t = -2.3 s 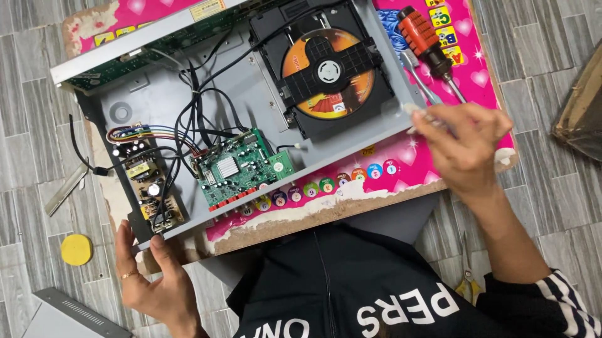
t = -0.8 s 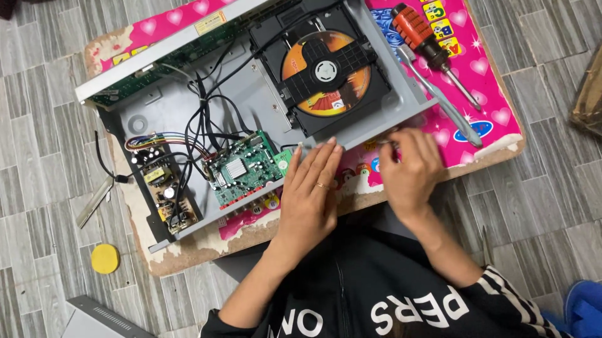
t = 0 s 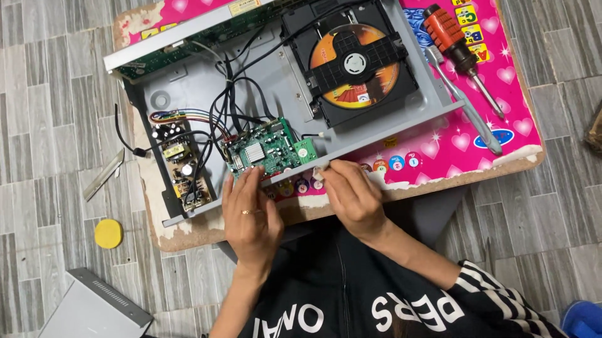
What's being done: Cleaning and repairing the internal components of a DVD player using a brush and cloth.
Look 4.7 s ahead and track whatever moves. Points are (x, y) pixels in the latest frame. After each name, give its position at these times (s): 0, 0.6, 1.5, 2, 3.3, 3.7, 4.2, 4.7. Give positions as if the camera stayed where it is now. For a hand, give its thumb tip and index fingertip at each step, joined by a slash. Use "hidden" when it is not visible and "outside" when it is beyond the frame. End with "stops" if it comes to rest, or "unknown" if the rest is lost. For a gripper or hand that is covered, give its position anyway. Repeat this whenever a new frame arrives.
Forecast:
small white cloth: (319, 174) (323, 173) (327, 179) (333, 154) (156, 256) (175, 223) (196, 188) (203, 184)
open DVD player: (280, 101) (279, 102) (280, 107) (280, 107) (279, 105) (279, 105) (264, 105) (264, 105)
left hand: (260, 191)/(259, 169) (259, 188)/(258, 170) (323, 209)/(331, 191) (330, 181)/(336, 161) (159, 226)/(157, 222) (188, 214)/(187, 211) (190, 201)/(193, 194) (198, 204)/(196, 193)
right hand: (327, 167)/(320, 170) (329, 171)/(331, 182) (330, 193)/(330, 191) (358, 152)/(357, 146) (370, 154)/(367, 146) (384, 159)/(387, 156) (394, 170)/(396, 168) (398, 168)/(399, 168)

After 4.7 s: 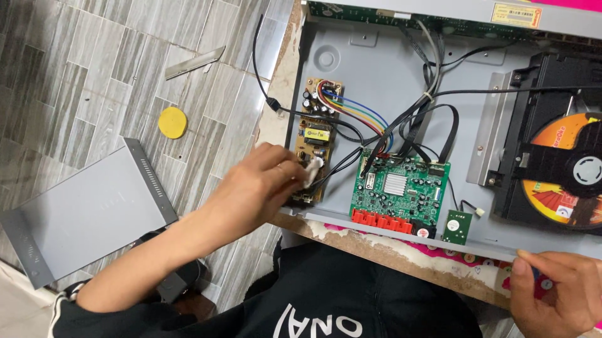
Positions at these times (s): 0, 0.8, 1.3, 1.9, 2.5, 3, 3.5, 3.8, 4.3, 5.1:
small white cloth: (312, 170) (310, 140) (308, 128) (329, 135) (341, 130) (318, 146) (328, 147) (330, 150) (326, 151) (256, 86)
left hand: (296, 190)/(301, 178) (294, 165)/(303, 148) (296, 145)/(306, 127) (311, 154)/(330, 140) (324, 153)/(335, 136) (315, 143)/(319, 135) (297, 149)/(306, 131) (298, 151)/(308, 133) (296, 150)/(308, 134) (257, 98)/(250, 88)
right hand: (524, 255)/(529, 260) (517, 263)/(526, 262) (522, 264)/(527, 265) (520, 265)/(525, 265) (416, 209)/(423, 201) (331, 144)/(331, 138) (336, 124)/(342, 131) (337, 127)/(342, 132) (336, 136)/(339, 141) (344, 120)/(344, 125)

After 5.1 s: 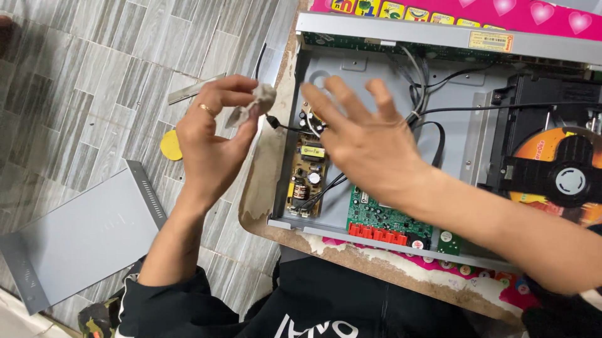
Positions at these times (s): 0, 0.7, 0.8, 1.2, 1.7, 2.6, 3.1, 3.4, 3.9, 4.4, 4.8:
small white cloth: (258, 100) (288, 147) (292, 153) (309, 180) (338, 194) (349, 198) (363, 204) (373, 197) (365, 228) (373, 211) (369, 237)
black power cord: (273, 121) (250, 124) (253, 129) (205, 177) (334, 170) (362, 169) (379, 187) (389, 183) (394, 156) (417, 86) (440, 53)
left hand: (259, 112)/(253, 102) (322, 155)/(332, 149) (311, 152)/(320, 150) (305, 183)/(300, 182) (323, 194)/(320, 191) (345, 206)/(330, 201) (365, 210)/(373, 209) (383, 201)/(388, 207) (372, 241)/(370, 236) (381, 225)/(379, 218) (376, 250)/(377, 240)
right hand: (340, 131)/(340, 136) (346, 141)/(351, 144) (344, 139)/(350, 145) (321, 148)/(321, 142) (350, 151)/(349, 138) (353, 124)/(368, 117) (394, 151)/(392, 157) (381, 150)/(372, 170) (404, 115)/(384, 135) (407, 105)/(395, 131) (475, 47)/(456, 80)

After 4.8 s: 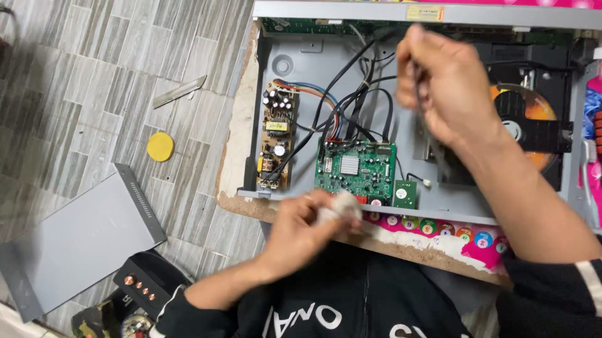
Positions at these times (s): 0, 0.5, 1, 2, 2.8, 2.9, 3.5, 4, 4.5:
small white cloth: (340, 210) (370, 135) (362, 241) (308, 121) (276, 122) (288, 140) (290, 159) (266, 176) (275, 169)
black power cord: (386, 35) (369, 44) (381, 35) (372, 55) (388, 53) (390, 53) (406, 41) (400, 59) (393, 68)
left hand: (347, 222)/(348, 212) (374, 135)/(395, 139) (349, 248)/(369, 253) (303, 129)/(307, 118) (264, 129)/(273, 111) (274, 139)/(286, 130) (293, 166)/(289, 158) (260, 180)/(258, 172) (274, 171)/(273, 169)
right hand: (417, 30)/(405, 59) (382, 65)/(368, 90) (414, 34)/(401, 68) (415, 28)/(416, 54) (435, 26)/(440, 62) (437, 24)/(441, 62) (457, 13)/(460, 47) (450, 28)/(454, 70) (440, 37)/(456, 86)

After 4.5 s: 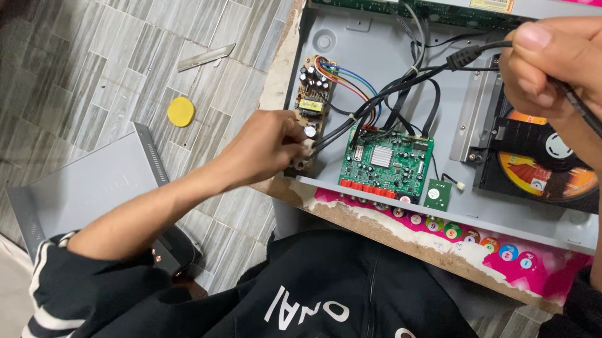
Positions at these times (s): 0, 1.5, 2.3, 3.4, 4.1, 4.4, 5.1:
small white cloth: (305, 152) (320, 136) (302, 151) (423, 148) (418, 122) (482, 92) (425, 106)
black power cord: (463, 58) (312, 30) stops
left hand: (303, 154)/(303, 152) (315, 145)/(316, 143) (293, 159)/(288, 159) (396, 105)/(390, 106) (420, 104)/(441, 70) (415, 116)/(427, 100) (406, 133)/(430, 46)
right hand: (527, 29)/(531, 88) (381, 54)/outside (431, 79)/(423, 70) (420, 149)/(421, 145) (413, 135)/(417, 120) (465, 100)/(487, 70) (439, 121)/(427, 105)

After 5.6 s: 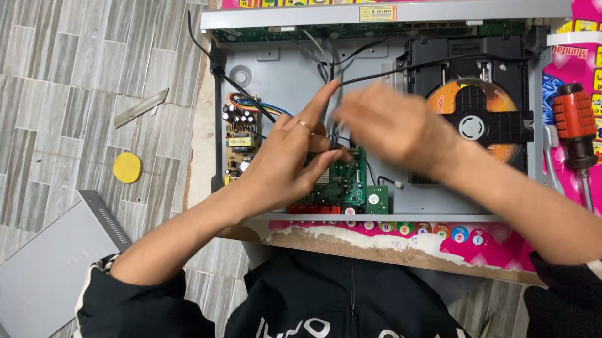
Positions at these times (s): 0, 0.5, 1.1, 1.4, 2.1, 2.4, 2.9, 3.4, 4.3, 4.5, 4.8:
small white cloth: (338, 115) (341, 114) (346, 113) (320, 125) (374, 125) (361, 141) (343, 134) (342, 135) (376, 117) (370, 171) hidden
left hand: (340, 155)/(331, 79) (336, 161)/(337, 84) (326, 142)/(324, 91) (319, 140)/(322, 128) (324, 158)/(330, 154) (341, 131)/(336, 126) (334, 119)/(335, 121) (345, 110)/(351, 99) (321, 117)/(334, 100) (333, 127)/(352, 121) (342, 170)/(360, 164)
right hand: (347, 114)/(340, 109) (336, 142)/(333, 132) (362, 117)/(350, 113) (336, 129)/(322, 123) (361, 117)/(358, 115) (351, 133)/(348, 129) (347, 139)/(352, 136) (350, 139)/(354, 123) (382, 118)/(379, 102) (380, 166)/(367, 162) (387, 184)/(382, 182)

